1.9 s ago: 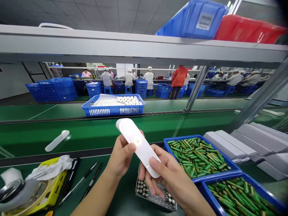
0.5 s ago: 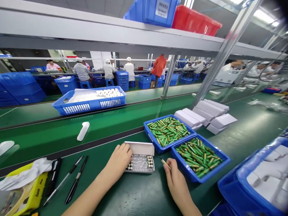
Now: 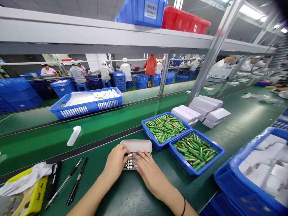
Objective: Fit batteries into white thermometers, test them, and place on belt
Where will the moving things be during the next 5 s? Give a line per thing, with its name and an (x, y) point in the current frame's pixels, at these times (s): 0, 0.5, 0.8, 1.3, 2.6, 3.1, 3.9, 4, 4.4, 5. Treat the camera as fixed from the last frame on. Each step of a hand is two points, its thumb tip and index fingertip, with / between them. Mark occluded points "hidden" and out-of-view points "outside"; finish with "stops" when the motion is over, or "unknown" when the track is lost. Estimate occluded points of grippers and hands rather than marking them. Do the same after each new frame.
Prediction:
flat beige cutter: (154, 158) (142, 157) (146, 164) (141, 163) (195, 145) (152, 163) (138, 163) (137, 165) (140, 164) (150, 155)
pair of green batteries: hidden (133, 150) (136, 152) (140, 156) (189, 145) hidden hidden hidden hidden hidden
pair of green batteries: hidden hidden hidden hidden hidden hidden (132, 152) (134, 156) (137, 158) (138, 159)
left hand: (128, 155)/(131, 157) (132, 146)/(132, 142) (135, 153)/(135, 147) (140, 160)/(137, 155) (125, 153)/(128, 154) (129, 158)/(130, 157) (129, 149)/(131, 145) (131, 152)/(133, 148) (136, 164)/(134, 158) (134, 161)/(138, 159)
right hand: (139, 168)/(133, 167) (144, 157)/(139, 160) (139, 162)/(139, 169) (140, 161)/(139, 173) (186, 144)/(193, 149) (148, 164)/(148, 165) (137, 165)/(139, 176) (135, 165)/(138, 178) (139, 162)/(142, 177) (142, 153)/(143, 156)

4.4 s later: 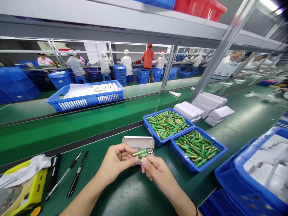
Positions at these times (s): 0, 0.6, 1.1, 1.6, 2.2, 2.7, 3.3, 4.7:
flat beige cutter: (143, 160) (154, 151) (173, 150) (195, 144) (139, 168) (140, 167) (138, 160) (154, 153)
pair of green batteries: (140, 154) (141, 155) (165, 149) (189, 140) hidden hidden hidden hidden
pair of green batteries: hidden hidden hidden hidden hidden hidden (138, 151) (137, 161)
left hand: (139, 160)/(136, 153) (137, 157)/(141, 155) (127, 147)/(129, 145) (130, 151)/(134, 152) (128, 156)/(132, 154) (130, 151)/(132, 152) (138, 154)/(135, 148) (138, 158)/(143, 159)
right hand: (143, 158)/(144, 173) (145, 149)/(146, 152) (160, 149)/(169, 154) (185, 142)/(186, 143) (138, 171)/(134, 168) (137, 170)/(135, 169) (139, 159)/(142, 173) (142, 157)/(150, 159)

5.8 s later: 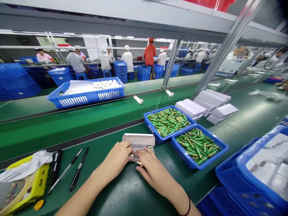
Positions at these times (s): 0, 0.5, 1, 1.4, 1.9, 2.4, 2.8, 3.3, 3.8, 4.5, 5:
white thermometer: (138, 100) (138, 100) (138, 100) (138, 100) (138, 100) (138, 100) (138, 100) (138, 100) (106, 103) (115, 105) (95, 126)
flat beige cutter: (140, 163) (144, 157) (143, 156) (148, 153) (154, 149) (196, 140) (166, 152) stops
pair of green batteries: hidden (132, 146) (141, 151) (140, 159) (169, 147) (190, 138) hidden hidden hidden hidden hidden
pair of green batteries: hidden hidden hidden hidden hidden hidden hidden hidden (160, 128) (163, 126) (148, 118)
left hand: (131, 155)/(132, 157) (131, 142)/(133, 140) (140, 156)/(137, 150) (138, 159)/(138, 158) (140, 160)/(149, 161) (127, 149)/(129, 150) (130, 153)/(133, 158) (124, 130)/(127, 133) (109, 111)/(107, 108) (104, 101)/(102, 96) (91, 106)/(98, 101)
right hand: (138, 167)/(136, 168) (141, 159)/(141, 164) (143, 155)/(147, 169) (161, 145)/(159, 155) (142, 153)/(150, 156) (186, 139)/(190, 143) (166, 152)/(168, 158) (161, 130)/(160, 129) (160, 128)/(157, 126) (160, 123)/(162, 122) (147, 114)/(146, 111)

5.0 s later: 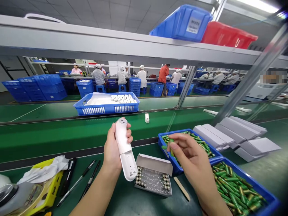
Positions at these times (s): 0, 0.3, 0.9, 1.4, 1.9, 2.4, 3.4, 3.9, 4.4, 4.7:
white thermometer: (126, 149) (118, 147) (120, 144) (118, 144) (119, 145) (119, 142) (144, 130) (122, 130) (115, 133) (115, 133)
white thermometer: (147, 118) (147, 118) (147, 118) (147, 118) (147, 118) (147, 118) (147, 118) (147, 118) (104, 123) (101, 118)
pair of green batteries: (171, 146) (136, 160) (133, 160) (135, 157) (134, 157) (133, 156) hidden hidden hidden hidden
left hand: (117, 124)/(124, 121) (112, 125)/(120, 121) (115, 123)/(123, 120) (106, 124)/(113, 122) (108, 125)/(115, 122) (107, 127)/(116, 123) (128, 125)/(132, 123) (121, 132)/(119, 129) (108, 124)/(105, 123) (108, 117)/(105, 113)
right hand: (171, 142)/(169, 138) (137, 162)/(134, 161) (128, 167)/(137, 161) (150, 148)/(152, 144) (140, 154)/(134, 156) (131, 164)/(127, 148) (151, 142)/(147, 140) (169, 145)/(165, 141) (167, 141)/(163, 139) (169, 134)/(167, 137)

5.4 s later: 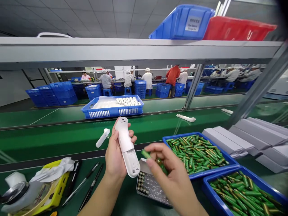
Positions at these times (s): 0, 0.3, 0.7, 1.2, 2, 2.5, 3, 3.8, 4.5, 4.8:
white thermometer: (127, 147) (118, 147) (122, 149) (131, 148) (136, 139) (134, 138) (98, 143) (57, 148) stops
white thermometer: (186, 118) (186, 118) (186, 118) (186, 118) (186, 118) (186, 118) (186, 118) (186, 118) (174, 126) (184, 135)
pair of green batteries: (153, 160) (133, 160) (135, 165) (146, 162) hidden hidden hidden hidden hidden hidden
pair of green batteries: hidden hidden hidden hidden hidden hidden hidden hidden (191, 132) (174, 140)
left hand: (119, 129)/(124, 121) (116, 130)/(119, 121) (118, 129)/(123, 119) (127, 131)/(126, 118) (136, 137)/(139, 124) (122, 123)/(129, 126) unknown
right hand: (147, 157)/(145, 154) (132, 173)/(131, 171) (143, 160)/(140, 164) (147, 157)/(150, 155) (149, 149)/(144, 147) (156, 148)/(151, 143) (184, 147)/(187, 140) (181, 144)/(174, 143) (189, 130)/(184, 126) (177, 137)/(173, 144)

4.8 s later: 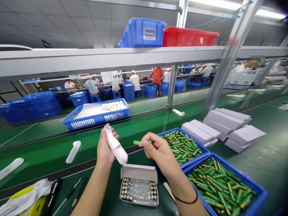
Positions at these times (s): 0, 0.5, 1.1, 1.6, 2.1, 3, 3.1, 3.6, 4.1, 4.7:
white thermometer: (115, 145) (67, 158) (86, 157) (101, 143) (94, 152) (77, 152) stops
flat beige cutter: (169, 191) hidden hidden hidden hidden (168, 189) (167, 189) (171, 192) outside (144, 212)
pair of green batteries: (141, 143) (117, 166) (117, 163) hidden hidden hidden hidden hidden hidden hidden
pair of green batteries: hidden hidden hidden hidden hidden hidden hidden (127, 201) (131, 196) (136, 208)
left hand: (104, 127)/(110, 124) (84, 133)/(95, 131) (94, 133)/(102, 130) (98, 133)/(110, 125) (94, 157)/(113, 142) (106, 142)/(108, 141) (119, 163)/(119, 166) (125, 201)/(128, 203) (129, 196)/(130, 187) outside/(131, 213)
right hand: (141, 139)/(141, 146) (110, 174)/(114, 166) (118, 162)/(121, 161) (124, 153)/(122, 146) (115, 156)/(111, 159) (170, 191)/(170, 193) (170, 191)/(170, 195) (170, 192)/(170, 193) outside (144, 212)/outside

